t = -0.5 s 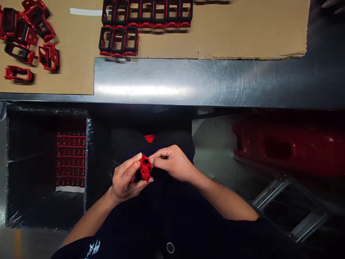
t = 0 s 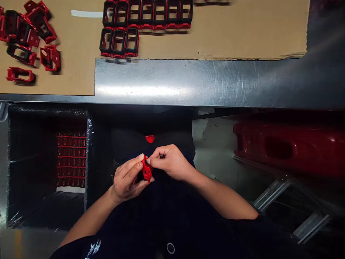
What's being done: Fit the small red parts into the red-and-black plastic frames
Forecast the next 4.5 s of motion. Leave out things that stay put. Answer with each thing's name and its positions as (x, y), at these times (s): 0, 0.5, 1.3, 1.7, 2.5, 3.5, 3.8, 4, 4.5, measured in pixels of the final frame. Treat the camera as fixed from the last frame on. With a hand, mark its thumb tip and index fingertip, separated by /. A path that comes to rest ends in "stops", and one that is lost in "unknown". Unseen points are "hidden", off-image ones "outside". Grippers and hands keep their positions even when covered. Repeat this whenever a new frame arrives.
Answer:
red-and-black plastic frame: (147, 169) (146, 168) (140, 165) (139, 165) (140, 159) (91, 166) (83, 200) (84, 200) (87, 198)
red-and-black plastic frame: hidden (133, 174) (131, 170) (131, 169) (132, 169) (81, 174) hidden hidden hidden
left hand: (152, 177)/(143, 161) (153, 181)/(139, 157) (147, 181)/(128, 150) (148, 177)/(132, 151) (151, 177)/(132, 152) (91, 171)/(89, 165) (72, 183)/(71, 183) unknown
right hand: (149, 161)/(150, 164) (154, 143)/(156, 152) (145, 171)/(143, 171) (144, 174)/(143, 168) (145, 167)/(146, 158) (129, 169)/(125, 161) (131, 155)/(136, 150) (129, 155)/(135, 149) (139, 152)/(142, 148)

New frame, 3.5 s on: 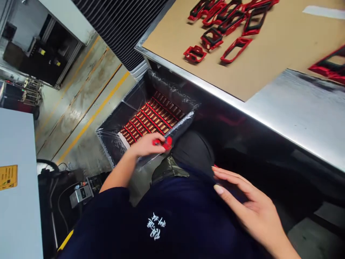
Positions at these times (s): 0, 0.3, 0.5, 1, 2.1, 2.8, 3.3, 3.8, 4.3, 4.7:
red-and-black plastic frame: (168, 144) (131, 154) (131, 154) (133, 155) hidden hidden hidden hidden hidden hidden
red-and-black plastic frame: (157, 142) hidden hidden hidden (255, 201) (250, 203) (254, 204) (253, 197) (249, 198) (250, 199)
left hand: (166, 148)/(165, 142) (134, 138)/(133, 136) unknown
right hand: (214, 186)/(212, 174) (219, 174)/(219, 171) (214, 171)/(215, 168) (226, 178)/(225, 174) (233, 209)/(265, 183) (231, 215)/(261, 183) (284, 228)/(257, 209) (253, 219)/(250, 212) (244, 209)/(248, 210) (257, 214)/(260, 213)

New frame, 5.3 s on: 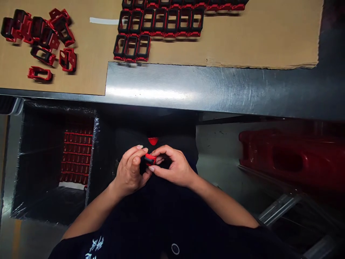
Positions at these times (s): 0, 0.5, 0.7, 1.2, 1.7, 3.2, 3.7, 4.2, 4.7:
red-and-black plastic frame: (150, 160) (151, 164) (151, 163) (147, 162) (147, 167) (144, 165) (144, 165) (144, 164) (143, 162)
left hand: (150, 164)/(139, 157) (156, 174)/(134, 151) (158, 177)/(133, 142) (145, 172)/(148, 147) (151, 173)/(143, 163) (151, 177)/(138, 156) (149, 177)/(134, 150) (148, 176)/(136, 151) (151, 174)/(136, 149)
right hand: (150, 168)/(151, 157) (155, 164)/(150, 157) (155, 157)/(150, 157) (152, 166)/(146, 166) (153, 166)/(149, 162) (150, 157)/(150, 166) (150, 165)/(149, 173) (149, 169)/(149, 169) (148, 175)/(150, 164)

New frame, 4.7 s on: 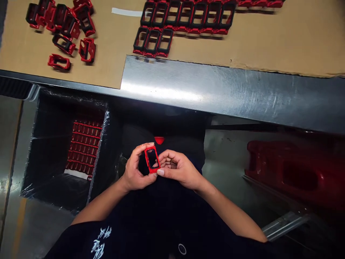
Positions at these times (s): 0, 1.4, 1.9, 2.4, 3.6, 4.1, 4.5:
red-and-black plastic frame: (152, 160) hidden hidden hidden (83, 176) stops
red-and-black plastic frame: (226, 17) (226, 17) (226, 17) (226, 17) (155, 163) stops
red-and-black plastic frame: (213, 17) (213, 17) (213, 17) (213, 17) (143, 156) (143, 163) (141, 163)
right hand: (156, 173)/(158, 163) (144, 154)/(147, 149) (144, 152)/(147, 149) (208, 60)/(209, 49) (149, 181)/(151, 144) (152, 176)/(155, 146) (165, 165)/(161, 150)

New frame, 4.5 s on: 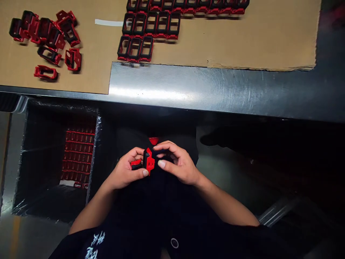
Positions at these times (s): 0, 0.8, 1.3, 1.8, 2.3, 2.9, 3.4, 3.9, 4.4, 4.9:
red-and-black plastic frame: (149, 162) (148, 155) (147, 157) (149, 159) (149, 157) (150, 157) (150, 162) (146, 157) (140, 159) (147, 164)
red-and-black plastic frame: (136, 165) (133, 164) (137, 166) (137, 167) (138, 167) (141, 168) (139, 171) (136, 165) (133, 167) (138, 172)
left hand: (149, 171)/(149, 156) (145, 167)/(143, 143) (152, 173)/(144, 143) (151, 173)/(143, 146) (152, 170)/(145, 147) (149, 167)/(144, 154) (157, 180)/(138, 152) (152, 171)/(137, 142) (147, 180)/(143, 145) (153, 176)/(141, 155)
right hand: (157, 163)/(153, 150) (151, 169)/(150, 169) (150, 169)/(148, 173) (157, 164)/(151, 161) (155, 164)/(151, 159) (150, 168)/(147, 155) (155, 166)/(150, 165) (155, 157)/(148, 155) (154, 164)/(144, 164) (151, 165)/(146, 164)

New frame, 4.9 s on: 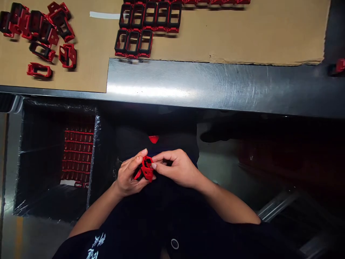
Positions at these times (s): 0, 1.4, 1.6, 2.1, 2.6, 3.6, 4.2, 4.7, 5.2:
red-and-black plastic frame: (148, 168) (149, 170) (150, 170) (146, 169) (148, 170) (152, 174) stops
left hand: (154, 176)/(141, 156) (153, 174)/(142, 160) (151, 173)/(144, 161) (155, 181)/(138, 152) (157, 182)/(142, 154) (153, 179)/(146, 161) stops
right hand: (151, 166)/(147, 164) (152, 166)/(147, 168) (152, 166)/(148, 167) (157, 167)/(147, 164) (155, 166)/(149, 168) (152, 164)/(149, 170) (153, 164)/(149, 170) (152, 164)/(151, 173) (154, 165)/(150, 173)

